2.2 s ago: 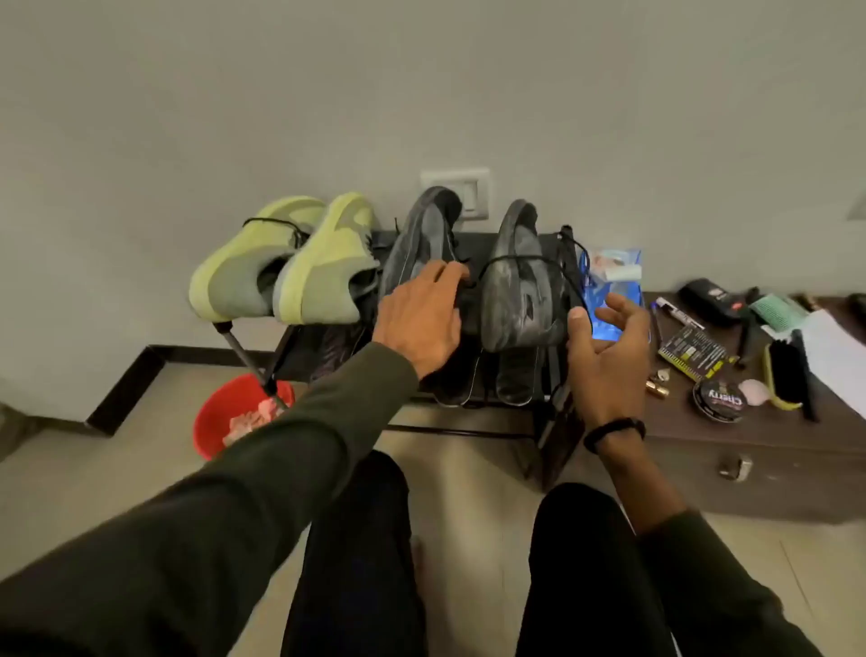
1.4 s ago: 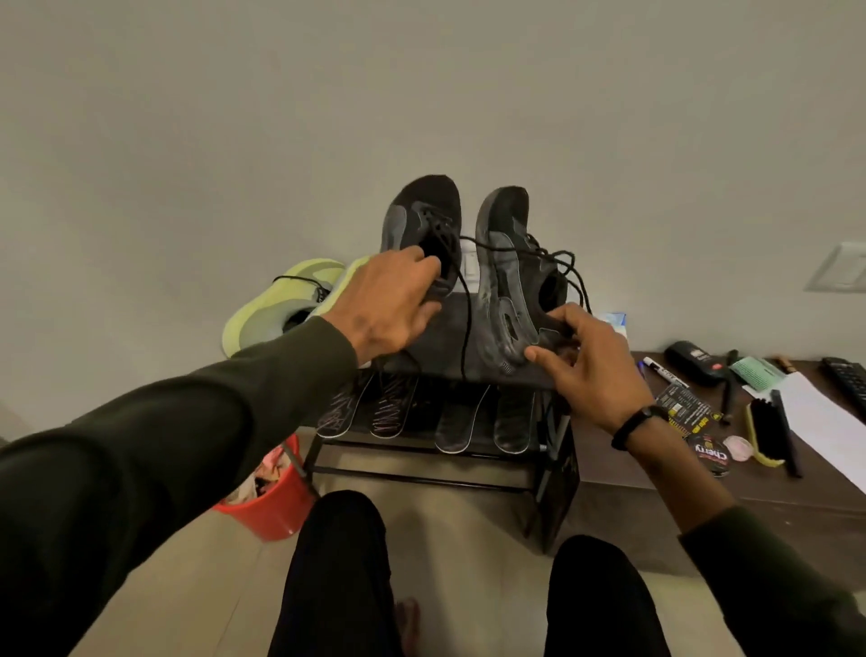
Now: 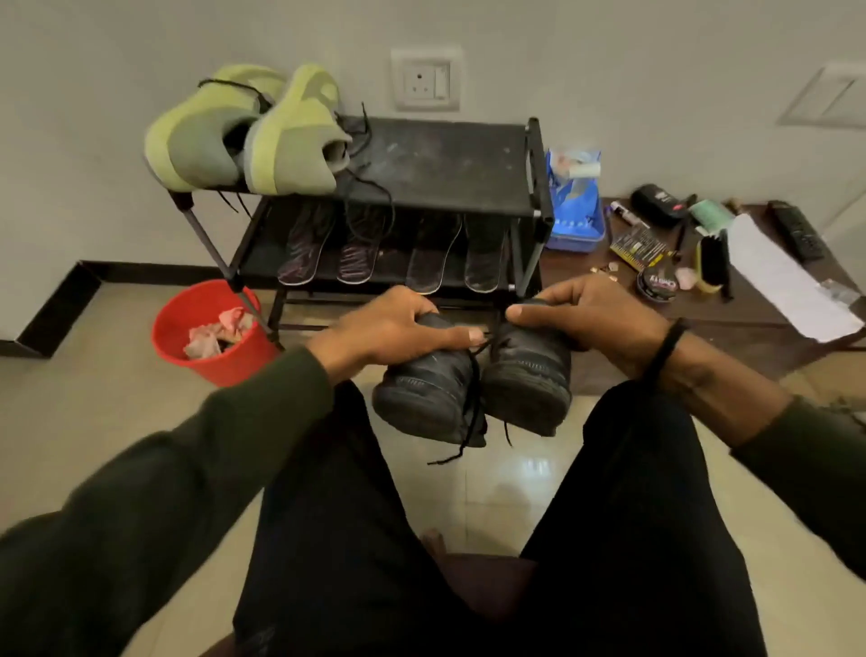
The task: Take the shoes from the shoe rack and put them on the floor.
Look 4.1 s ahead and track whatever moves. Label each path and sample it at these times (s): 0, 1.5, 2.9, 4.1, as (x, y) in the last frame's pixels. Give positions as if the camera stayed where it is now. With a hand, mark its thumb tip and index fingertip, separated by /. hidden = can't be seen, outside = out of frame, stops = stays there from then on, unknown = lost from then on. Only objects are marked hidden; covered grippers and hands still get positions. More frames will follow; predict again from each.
black and grey sneaker: (430, 383) (467, 438) stops
black and grey sneaker: (528, 375) (507, 433) (505, 445) (505, 445)
yellow and grey sneaker: (210, 131) (210, 131) (210, 131) (30, 83)
yellow and grey sneaker: (296, 135) (296, 135) (296, 135) (166, 127)
left hand: (485, 337)/(439, 352) (467, 471)/(464, 463) (414, 317)/(398, 329) (10, 166)/(4, 147)
right hand: (510, 316)/(518, 327) (487, 443)/(494, 447) (428, 308)/(426, 315) (191, 193)/(174, 158)

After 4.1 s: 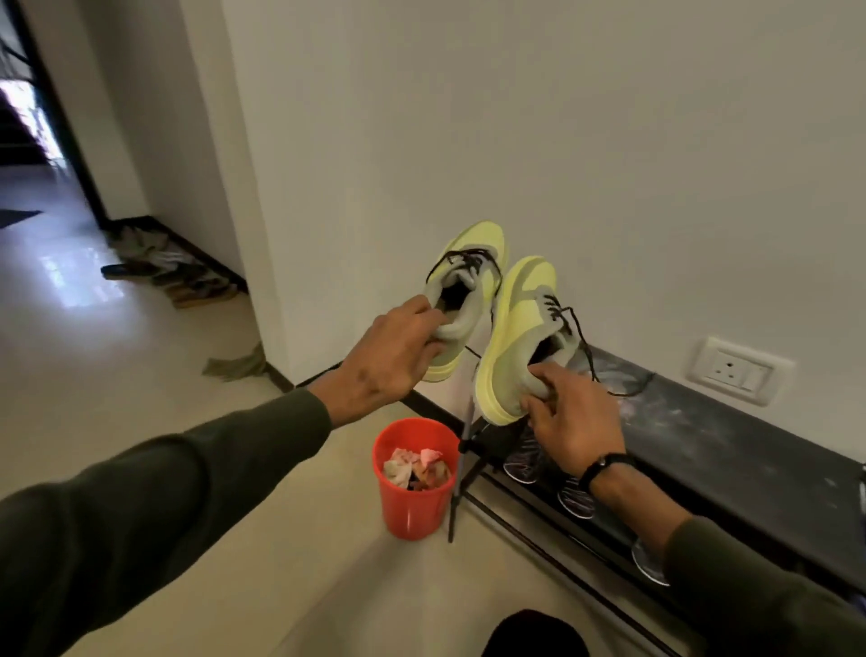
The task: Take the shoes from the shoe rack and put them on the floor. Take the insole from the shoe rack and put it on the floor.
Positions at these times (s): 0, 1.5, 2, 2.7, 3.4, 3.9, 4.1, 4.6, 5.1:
yellow and grey sneaker: (463, 291) outside outside stops
yellow and grey sneaker: (522, 341) outside outside stops
black insole with faint grey marks: (677, 536) (677, 536) (677, 536) (677, 536) (684, 546) (688, 572) (690, 624) outside (720, 613)
black insole with faint grey marks: (763, 580) (763, 580) (763, 580) (763, 580) (752, 591) (741, 599) (745, 638) outside outside
left hand: (442, 344)/(445, 332) outside outside (573, 600)/(573, 585) (652, 565)/(658, 568) (657, 619)/(648, 613) outside outside outside
right hand: (525, 400)/(527, 371) outside outside (673, 604)/(673, 613) (758, 636)/(736, 642) outside outside outside outside

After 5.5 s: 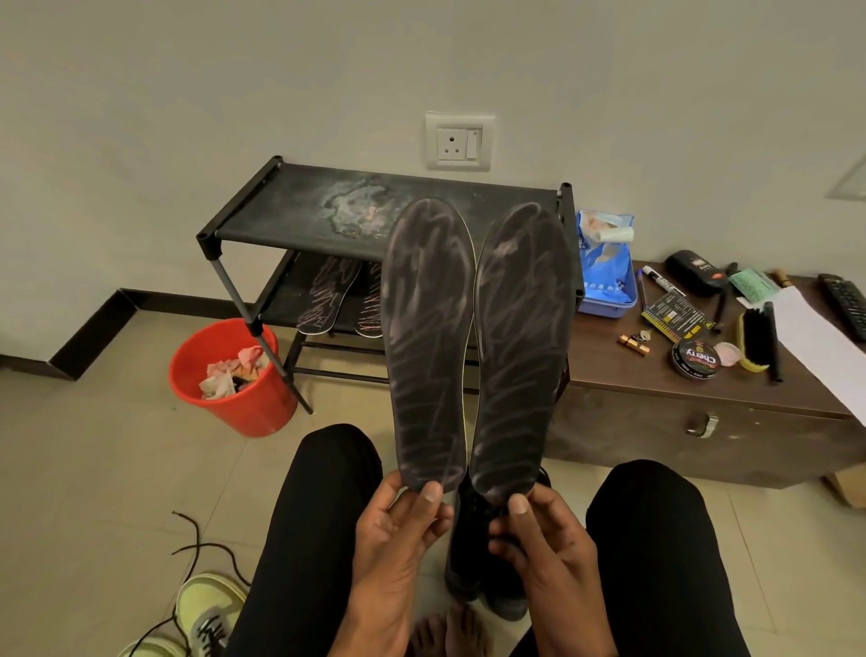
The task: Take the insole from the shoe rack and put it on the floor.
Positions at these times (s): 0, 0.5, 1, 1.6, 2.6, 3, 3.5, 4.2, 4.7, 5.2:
black insole with faint grey marks: (428, 345) (434, 374) (418, 442) (396, 471) (385, 469) stops
black insole with faint grey marks: (521, 352) (506, 370) (477, 454) (449, 461) (417, 476) stops
black insole with pink scribbles: (327, 295) (327, 295) (327, 295) (327, 295) (327, 295) (331, 295) (343, 385) (357, 334) (155, 276) (180, 458)
black insole with pink scribbles: (372, 301) (372, 301) (372, 301) (372, 301) (372, 301) (382, 299) (414, 371) (479, 283) (362, 211) (247, 372)
left hand: (440, 493)/(433, 469) (442, 489)/(436, 470) (428, 475)/(431, 482) (402, 488)/(395, 504) (299, 307)/(313, 329) (320, 314)/(322, 317) (334, 419)/(332, 418) (362, 512)/(350, 467) (240, 484)/(224, 464) (211, 473)/(217, 478)
right hand: (513, 503)/(502, 489) (506, 495)/(495, 485) (486, 505)/(478, 510) (454, 492)/(444, 497) (390, 345)/(383, 367) (373, 324)/(372, 332) (434, 409)/(428, 420) (509, 524)/(491, 507) (345, 468)/(354, 441) (244, 456)/(241, 460)

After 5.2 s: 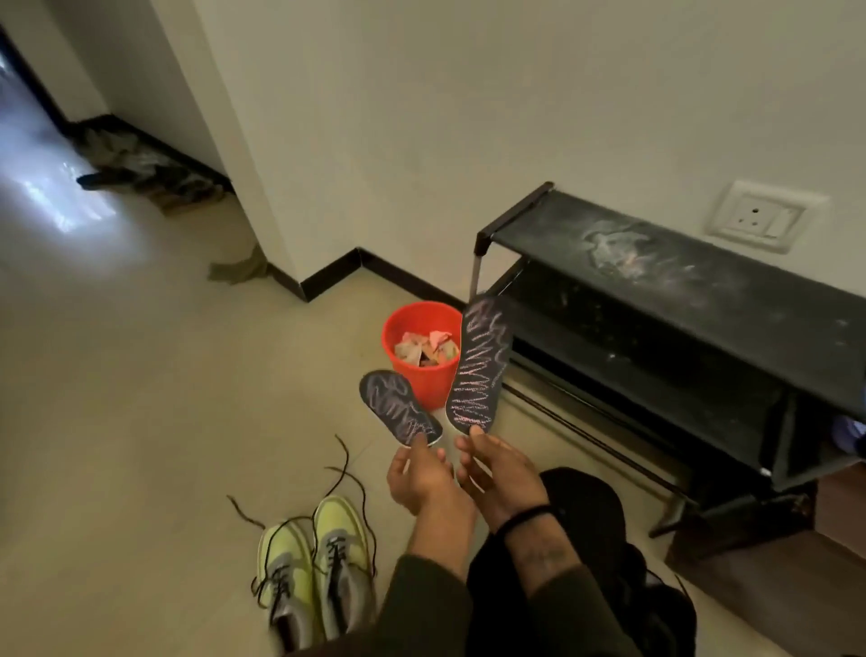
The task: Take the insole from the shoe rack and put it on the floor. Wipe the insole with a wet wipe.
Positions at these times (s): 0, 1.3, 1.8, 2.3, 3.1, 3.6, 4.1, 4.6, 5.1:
black insole with pink scribbles: (401, 408) (386, 477) (395, 472) (399, 485) hidden hidden hidden hidden hidden
black insole with pink scribbles: (479, 363) hidden (444, 461) (441, 501) hidden hidden hidden hidden hidden
blue plastic tray: outside outside outside outside outside outside outside (829, 523) (847, 522)
left hand: (428, 434)/(425, 439) (385, 486)/(389, 499) (393, 491)/(396, 497) (427, 507)/(406, 515) (655, 385)/(653, 393) outside outside outside outside

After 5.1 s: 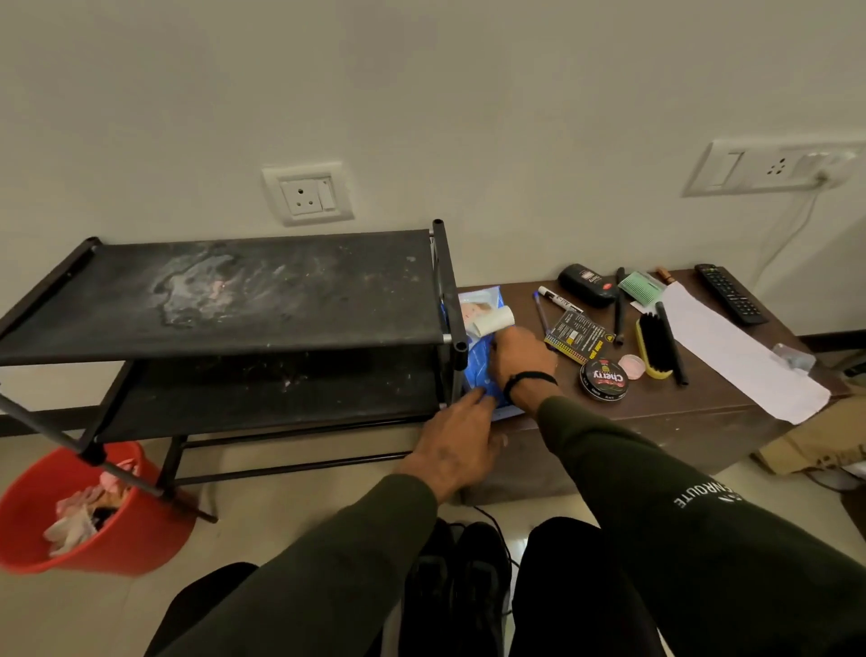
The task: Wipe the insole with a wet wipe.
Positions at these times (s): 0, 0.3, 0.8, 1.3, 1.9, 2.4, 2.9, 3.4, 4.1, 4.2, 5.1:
blue wet wipes pack: (484, 339) (482, 348) (497, 347) (494, 343) (492, 337) (492, 337) (499, 338) (498, 323) stops
blue plastic tray: (501, 408) (499, 409) (517, 400) (516, 394) (514, 392) (514, 392) (518, 385) (503, 378) stops
white wet wipe: hidden hidden (498, 336) (521, 303) (520, 410) (557, 476) (544, 427) (518, 416) (485, 435) (449, 442) (377, 641)
small gold battery: (548, 542) (548, 542) (548, 542) (548, 542) (548, 542) (548, 542) (558, 587) (547, 526) (563, 382) (566, 358) (566, 358)
left hand: (504, 434)/(499, 392) (495, 428)/(497, 403) (501, 408)/(492, 393) (504, 395)/(494, 375) (520, 401)/(518, 398) (562, 472)/(574, 457) (545, 420)/(542, 390) (528, 408)/(509, 373) (485, 457)/(481, 426) (447, 463)/(440, 437) (308, 611)/(324, 600)
right hand: (495, 345)/(500, 349) (498, 346)/(505, 349) (503, 340)/(504, 343) (554, 295)/(557, 293) (563, 457)/(563, 456) (548, 564)/(546, 551) (574, 591)/(573, 575) (545, 535)/(554, 545) (546, 371)/(562, 369) (518, 375)/(528, 380) (425, 620)/(426, 616)

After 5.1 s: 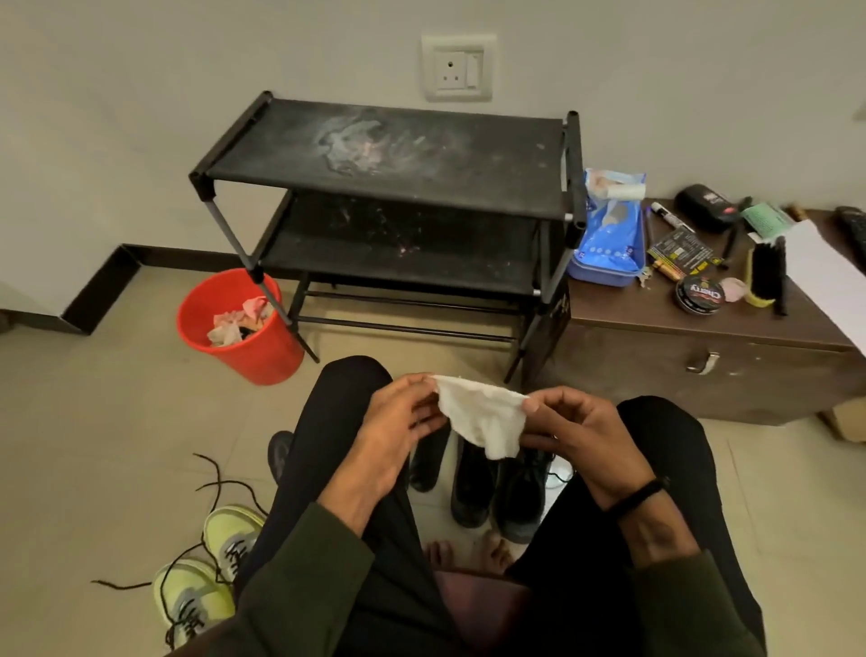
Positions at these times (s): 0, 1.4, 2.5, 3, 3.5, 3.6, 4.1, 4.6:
black insole with faint grey marks: (428, 458) (428, 458) (428, 458) (428, 458) (444, 406) (445, 408) (464, 375) (499, 375)
white wet wipe: (483, 413) (482, 434) (516, 384) (513, 393) (492, 394) (493, 394) (507, 392) (549, 370)
left hand: (433, 387)/(444, 384) (477, 419)/(479, 416) (420, 360)/(445, 374) (442, 425)/(432, 440) (446, 436)/(424, 436) (444, 438)/(427, 442) (457, 388)/(454, 396) (481, 374)/(474, 386)
right hand: (527, 401)/(522, 406) (495, 414)/(499, 407) (516, 376)/(513, 367) (491, 380)/(493, 383) (482, 400)/(488, 386) (482, 400)/(487, 386) (514, 394)/(504, 382) (544, 364)/(545, 362)

